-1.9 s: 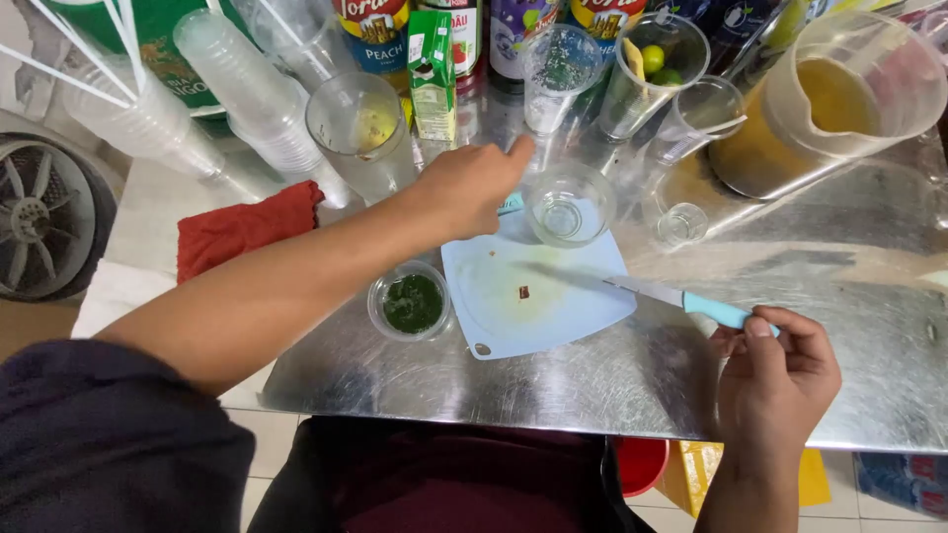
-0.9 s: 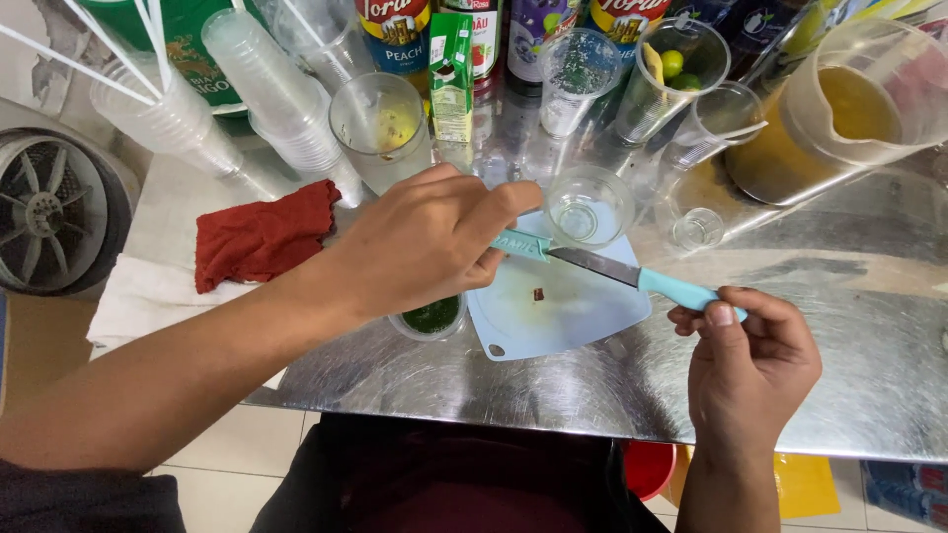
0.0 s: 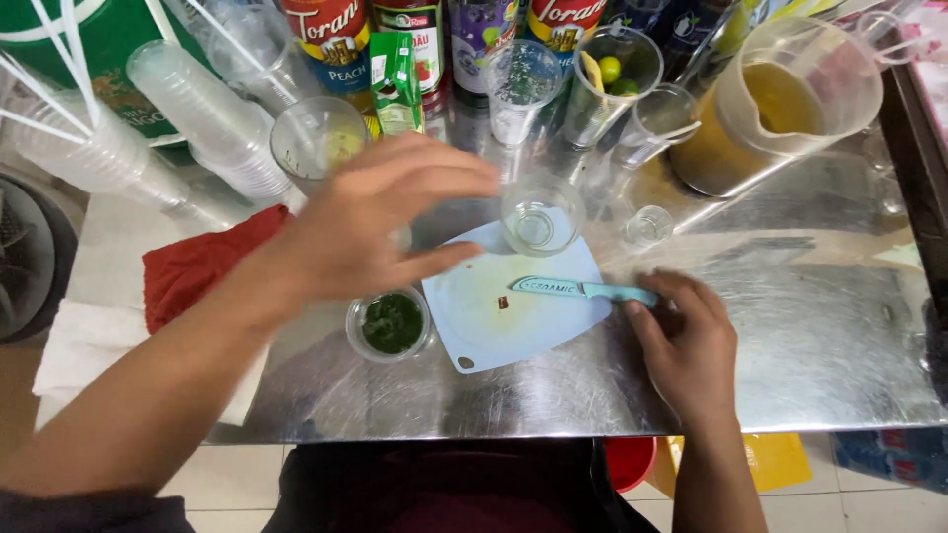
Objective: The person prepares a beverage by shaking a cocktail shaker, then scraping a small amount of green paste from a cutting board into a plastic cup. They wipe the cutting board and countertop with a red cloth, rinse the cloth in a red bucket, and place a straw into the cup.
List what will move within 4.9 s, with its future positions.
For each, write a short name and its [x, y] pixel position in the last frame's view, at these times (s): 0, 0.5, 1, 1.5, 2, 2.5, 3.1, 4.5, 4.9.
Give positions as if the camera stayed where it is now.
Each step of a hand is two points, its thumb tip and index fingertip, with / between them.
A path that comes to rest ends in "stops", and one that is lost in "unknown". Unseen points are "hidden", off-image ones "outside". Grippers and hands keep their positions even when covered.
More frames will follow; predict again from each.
knife with turquoise handle: [592, 290] [614, 292] [637, 295] stops
turquoise knife sheath: [548, 286] [509, 282] stops
clear cocktail shaker lid: [539, 216] [516, 209] [282, 120] [268, 78] [368, 96] [364, 105] [288, 125] [323, 116] [323, 116]
red cloth: [200, 266] [200, 266] [200, 266] [200, 266] [200, 266] [200, 266] [200, 266] [200, 266] [249, 256]
left hand: [482, 254]/[495, 193] [280, 206]/[182, 110] [349, 204]/[238, 108] [345, 198]/[238, 109] [295, 168]/[230, 98] [308, 179]/[304, 118] [321, 203]/[278, 119] [115, 148]/[77, 123] [261, 283]/[262, 260]
right hand: [632, 307]/[641, 280] [503, 242]/[541, 163] [335, 189]/[283, 64] [290, 113]/outside [378, 125]/[391, 29] [365, 135]/[373, 27] [278, 166]/[221, 56] [277, 158]/[302, 7] [421, 250]/[406, 236]

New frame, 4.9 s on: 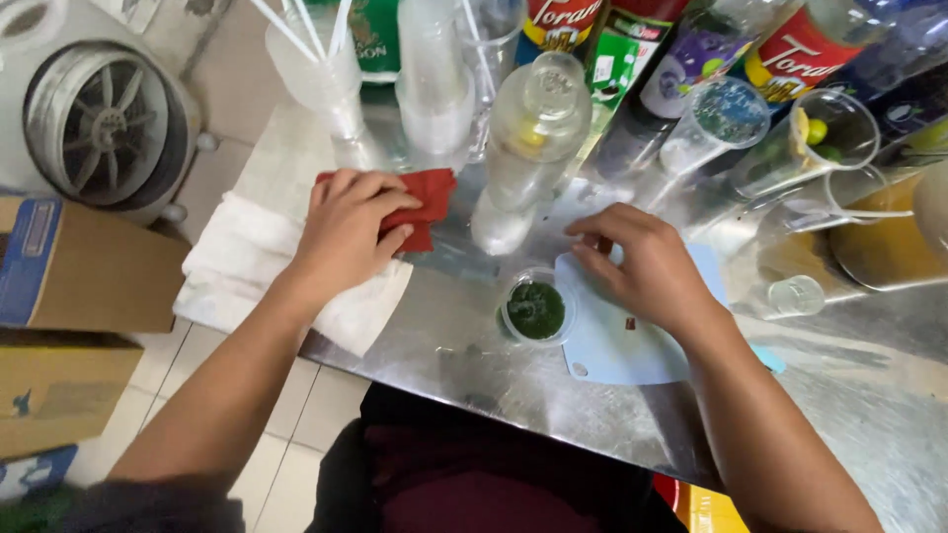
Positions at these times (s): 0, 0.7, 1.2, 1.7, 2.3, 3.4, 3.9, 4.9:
red cloth: [406, 204] [415, 205] [442, 232] [504, 248] [607, 250] [627, 223] [627, 223] [667, 219]
plastic cup of green liquid: [536, 308] [536, 308] [536, 308] [536, 308] [536, 308] [536, 308] [538, 306] [497, 272]
left hand: [406, 232]/[412, 211] [416, 203]/[416, 194] [435, 267]/[448, 242] [471, 277]/[504, 256] [569, 268]/[595, 255] [581, 227]/[615, 216] [542, 363]/[564, 228] [546, 427]/[540, 419]
right hand: [577, 248]/[567, 230] [480, 237]/[467, 222] [539, 241]/[546, 235] [612, 277]/[610, 272] [602, 320]/[598, 313] [562, 294]/[552, 260] [561, 302]/[565, 259] [684, 229]/[668, 207]

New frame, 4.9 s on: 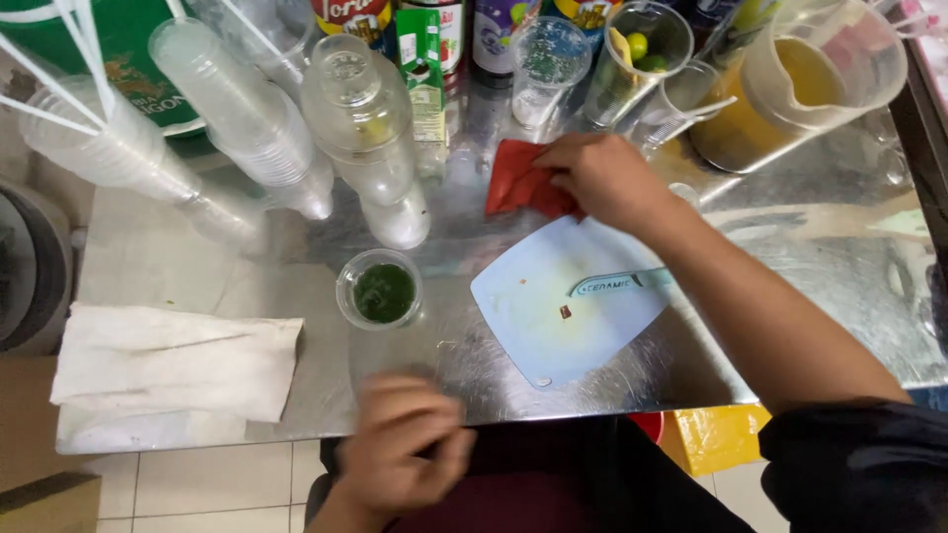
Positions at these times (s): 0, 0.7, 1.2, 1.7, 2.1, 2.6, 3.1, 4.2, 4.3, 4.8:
red cloth: [530, 179] [648, 186] [741, 216] [867, 148] [823, 269] [818, 460] [683, 461] [863, 264] [833, 262] [830, 254]
left hand: [465, 431]/[458, 425] [516, 435]/[532, 398] [509, 426]/[510, 406] [499, 432]/[496, 399] [531, 422]/[514, 386] [529, 434]/[510, 406] [531, 446]/[513, 413] [538, 420]/[522, 399] [534, 412]/[517, 389] [530, 391]/[508, 374]
right hand: [556, 181]/[534, 165] [677, 184]/[652, 172] [768, 226]/[748, 209] [887, 165]/[890, 141] [830, 291]/[827, 261] [825, 469]/[839, 461] [697, 467]/[702, 463] [907, 274]/[925, 276] [836, 263]/[867, 234] [848, 267]/[858, 235]

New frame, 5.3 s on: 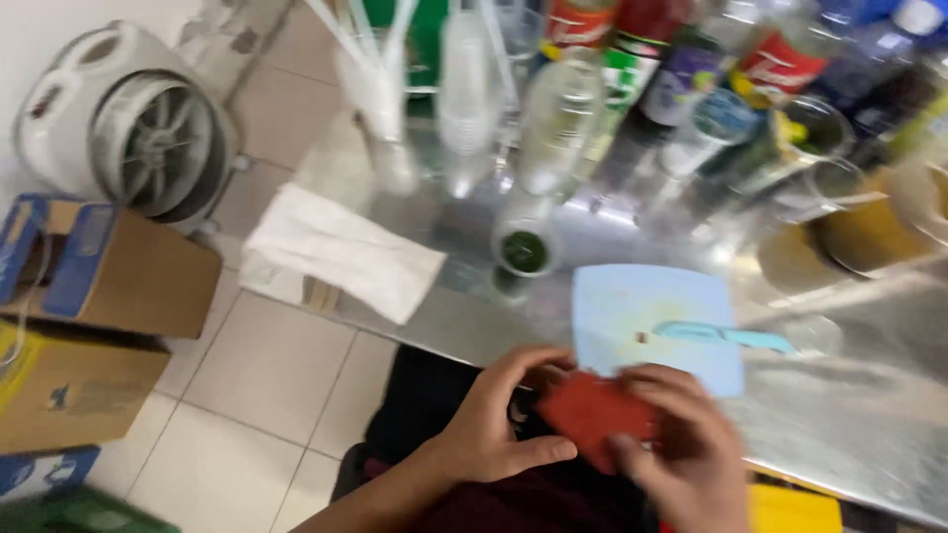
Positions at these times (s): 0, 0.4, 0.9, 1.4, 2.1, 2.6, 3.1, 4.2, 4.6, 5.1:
knife with turquoise handle: [733, 338] [733, 338] [733, 338] [733, 338] [736, 317] [764, 290] [764, 290] [758, 319] [735, 324] [788, 336]
turquoise knife sheath: [689, 332] [689, 332] [689, 332] [689, 332] [683, 308] [689, 308] [689, 308] [699, 306] [668, 320] [663, 304]
red cloth: [597, 416] [308, 226] [316, 167] [338, 190] stops
plastic cup of green liquid: [524, 249] [524, 249] [524, 249] [524, 249] [586, 230] [648, 208] [643, 205] stops
left hand: [573, 446]/[569, 356] [319, 236]/[307, 211] [359, 221]/[338, 175] [474, 285]/[438, 202] [604, 269]/[590, 185] [655, 240]/[653, 171] [641, 228]/[643, 158] [684, 286]/[704, 273] [664, 326]/[693, 289] [665, 297]/[676, 283]
right hand: [614, 438]/[626, 390] [411, 375]/[428, 314] [512, 398]/[511, 378] [797, 390]/[805, 381] [714, 321]/[716, 304] [635, 336]/[638, 324] [675, 308]/[676, 300] [724, 326]/[740, 316] [701, 335]/[714, 316] [724, 347]/[766, 328]

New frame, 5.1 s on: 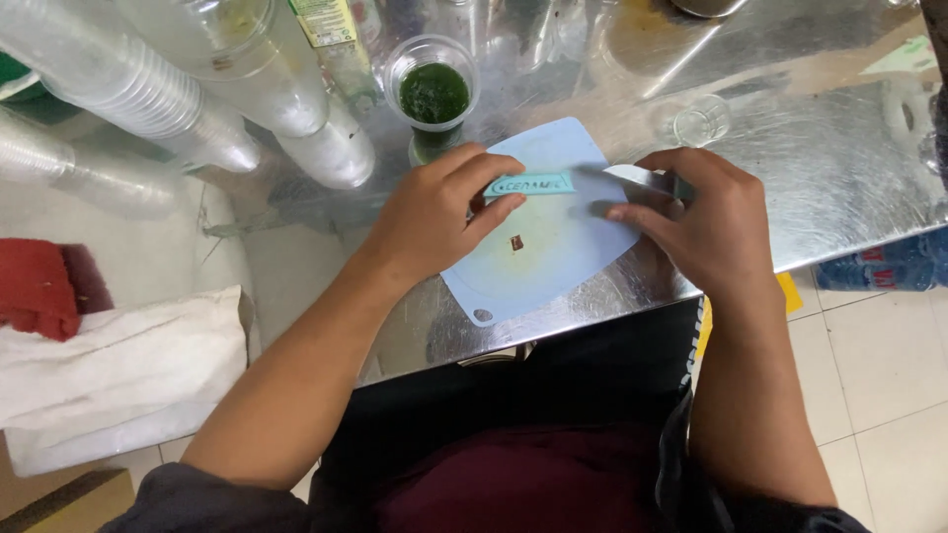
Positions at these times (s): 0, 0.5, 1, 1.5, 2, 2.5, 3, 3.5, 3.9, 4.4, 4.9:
knife with turquoise handle: [664, 182] [657, 175] [623, 220] [555, 263] [534, 268] stops
turquoise knife sheath: [530, 185] [578, 148] [604, 136] stops
left hand: [517, 197]/[521, 172] [512, 218]/[517, 175] [493, 260]/[500, 251] [493, 289]/[515, 261] [490, 278]/[504, 248] [494, 275]/[504, 240] [495, 274]/[504, 245] [497, 275]/[511, 236] [496, 272]/[506, 238] [493, 277]/[498, 245] [495, 275]/[510, 238]
right hand: [608, 208]/[643, 162] [600, 163]/[605, 137] [625, 250]/[619, 184] [562, 300]/[567, 254] [538, 312]/[540, 275] [540, 310]/[540, 275] [541, 306]/[539, 270] [543, 312]/[542, 282] [545, 306]/[543, 274] stops

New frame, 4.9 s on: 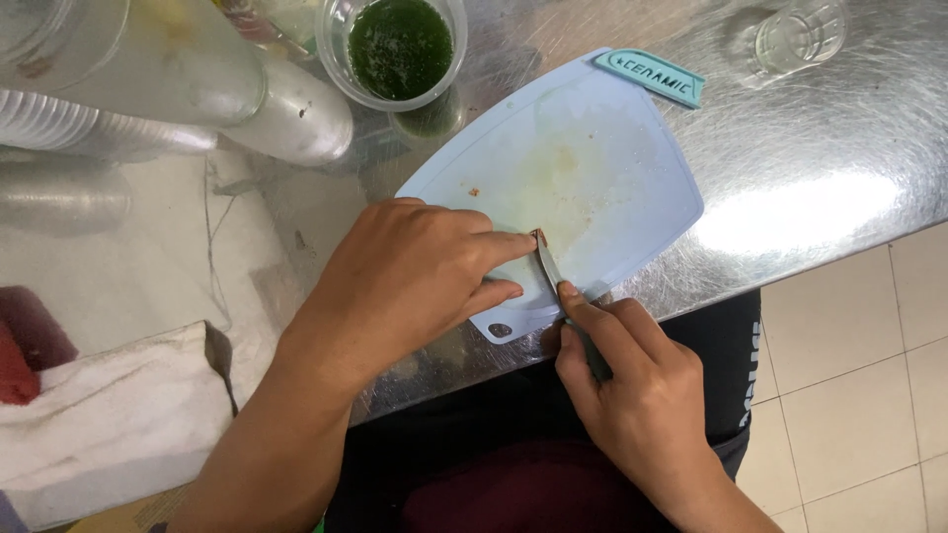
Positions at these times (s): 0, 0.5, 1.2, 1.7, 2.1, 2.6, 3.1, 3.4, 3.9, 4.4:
knife with turquoise handle: [566, 306] [572, 313] [565, 310] [564, 308] [576, 305] [593, 303] [595, 310] [610, 300] [595, 309] [585, 301]
small reddish-brown food piece: [538, 235] [539, 238] [536, 235] [538, 238] [548, 234] [560, 242] stops
left hand: [511, 292]/[527, 241] [513, 295]/[528, 241] [512, 296]/[525, 243] [513, 298]/[527, 244] [512, 297]/[531, 243] [525, 305]/[541, 255] [529, 306]/[552, 251] stops
right hand: [569, 326]/[565, 291] [578, 337]/[572, 304] [568, 327]/[562, 293] [568, 327]/[562, 294] [583, 326]/[580, 296] [605, 328]/[597, 292] [600, 317]/[597, 293] [615, 313]/[616, 280] [598, 319]/[599, 292] [589, 322]/[591, 292]

